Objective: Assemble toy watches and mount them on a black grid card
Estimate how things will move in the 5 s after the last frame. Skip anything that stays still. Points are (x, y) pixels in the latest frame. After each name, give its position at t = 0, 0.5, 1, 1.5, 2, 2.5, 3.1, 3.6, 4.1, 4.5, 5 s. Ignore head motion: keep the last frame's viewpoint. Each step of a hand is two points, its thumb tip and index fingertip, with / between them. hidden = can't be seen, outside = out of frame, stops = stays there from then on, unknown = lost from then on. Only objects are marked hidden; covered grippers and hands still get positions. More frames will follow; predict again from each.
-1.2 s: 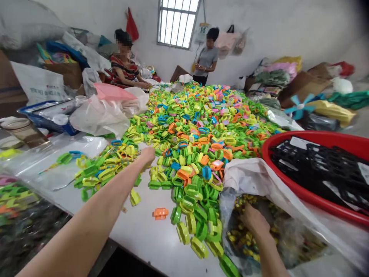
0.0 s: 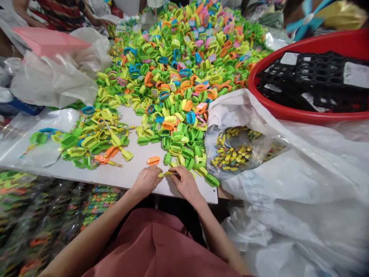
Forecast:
orange toy watch band: (153, 161) (153, 161) (153, 161) (153, 161) (153, 161) (156, 160) (178, 167) (172, 180) (173, 182) (173, 196) (92, 144)
yellow toy watch band: (161, 175) (164, 179) (166, 186) (149, 165) hidden hidden hidden hidden hidden hidden hidden
yellow printed watch insert: (170, 174) (174, 175) (174, 185) (155, 164) hidden hidden hidden hidden hidden hidden hidden
yellow printed watch insert: hidden hidden hidden hidden (215, 157) (227, 192) (202, 188) (181, 184) (183, 181) (178, 196) hidden
left hand: (161, 176)/(160, 176) (170, 181)/(170, 179) (170, 188)/(169, 189) (149, 165)/(148, 163) (151, 162)/(154, 163) (158, 160)/(156, 157) (178, 165)/(179, 165) (172, 180)/(170, 180) (178, 184)/(177, 183) (175, 195)/(173, 196) (147, 155)/(155, 153)
right hand: (169, 174)/(167, 172) (174, 176)/(172, 174) (175, 185)/(172, 188) (189, 174)/(185, 165) (214, 158)/(210, 157) (226, 194)/(221, 191) (202, 170)/(204, 162) (178, 185)/(177, 181) (184, 181)/(181, 178) (179, 194)/(176, 197) (216, 165)/(214, 162)

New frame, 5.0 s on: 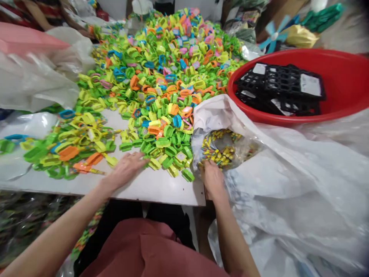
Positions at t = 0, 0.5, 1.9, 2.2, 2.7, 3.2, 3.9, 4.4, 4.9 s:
green toy watch band: hidden (151, 174) (135, 167) hidden hidden hidden hidden hidden hidden
green toy watch band: hidden hidden hidden hidden (143, 174) (154, 177) (154, 194) hidden hidden
yellow printed watch insert: hidden (203, 161) (144, 166) hidden hidden hidden hidden hidden hidden
yellow printed watch insert: hidden hidden hidden hidden (156, 173) (163, 175) (161, 191) hidden hidden
left hand: (132, 162)/(141, 159) (149, 176)/(147, 175) (134, 171)/(133, 170) (120, 145)/(124, 146) (148, 174)/(148, 171) (157, 180)/(158, 179) (157, 195)/(157, 193) (102, 132)/(107, 131) (124, 140)/(130, 139)
right hand: (202, 168)/(200, 165) (200, 163)/(200, 160) (180, 177)/(177, 173) (201, 167)/(199, 165) (159, 173)/(157, 170) (162, 176)/(161, 175) (157, 190)/(159, 197) unknown

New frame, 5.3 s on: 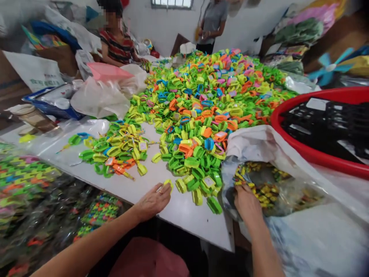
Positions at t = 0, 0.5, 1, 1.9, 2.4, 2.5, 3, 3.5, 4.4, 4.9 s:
yellow toy watch band: (168, 185) (168, 197) (175, 204) (175, 197) hidden hidden hidden hidden hidden hidden
yellow toy watch band: (156, 158) (156, 158) (156, 158) (156, 158) (158, 166) (158, 167) (178, 195) (178, 200) (183, 207) hidden
yellow printed watch insert: hidden (240, 183) (186, 205) (185, 198) hidden hidden hidden hidden hidden hidden
yellow printed watch insert: hidden hidden hidden hidden hidden hidden (188, 197) (190, 202) (194, 207) hidden
left hand: (164, 199)/(168, 197) (161, 189)/(166, 187) (177, 207)/(178, 204) (169, 193)/(167, 195) (158, 160)/(160, 159) (159, 169)/(160, 164) (182, 196)/(185, 191) (182, 203)/(183, 200) (176, 202)/(177, 204) (165, 151)/(166, 153)
right hand: (239, 194)/(233, 188) (244, 189)/(241, 186) (189, 207)/(184, 203) (200, 206)/(195, 197) (241, 197)/(236, 190) (242, 196)/(237, 189) (188, 205)/(182, 190) (189, 203)/(187, 197) (195, 209)/(189, 202) (239, 196)/(233, 189)

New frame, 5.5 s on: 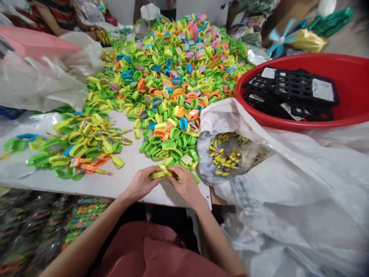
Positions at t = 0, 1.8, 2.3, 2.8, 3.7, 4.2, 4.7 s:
yellow toy watch band: hidden (131, 148) (141, 163) (151, 178) (165, 183) (166, 192) hidden
yellow printed watch insert: hidden (181, 145) hidden hidden (175, 180) hidden hidden
left hand: (160, 177)/(162, 173) (133, 148)/(133, 147) unknown
right hand: (166, 175)/(164, 172) (180, 151)/(177, 148) unknown

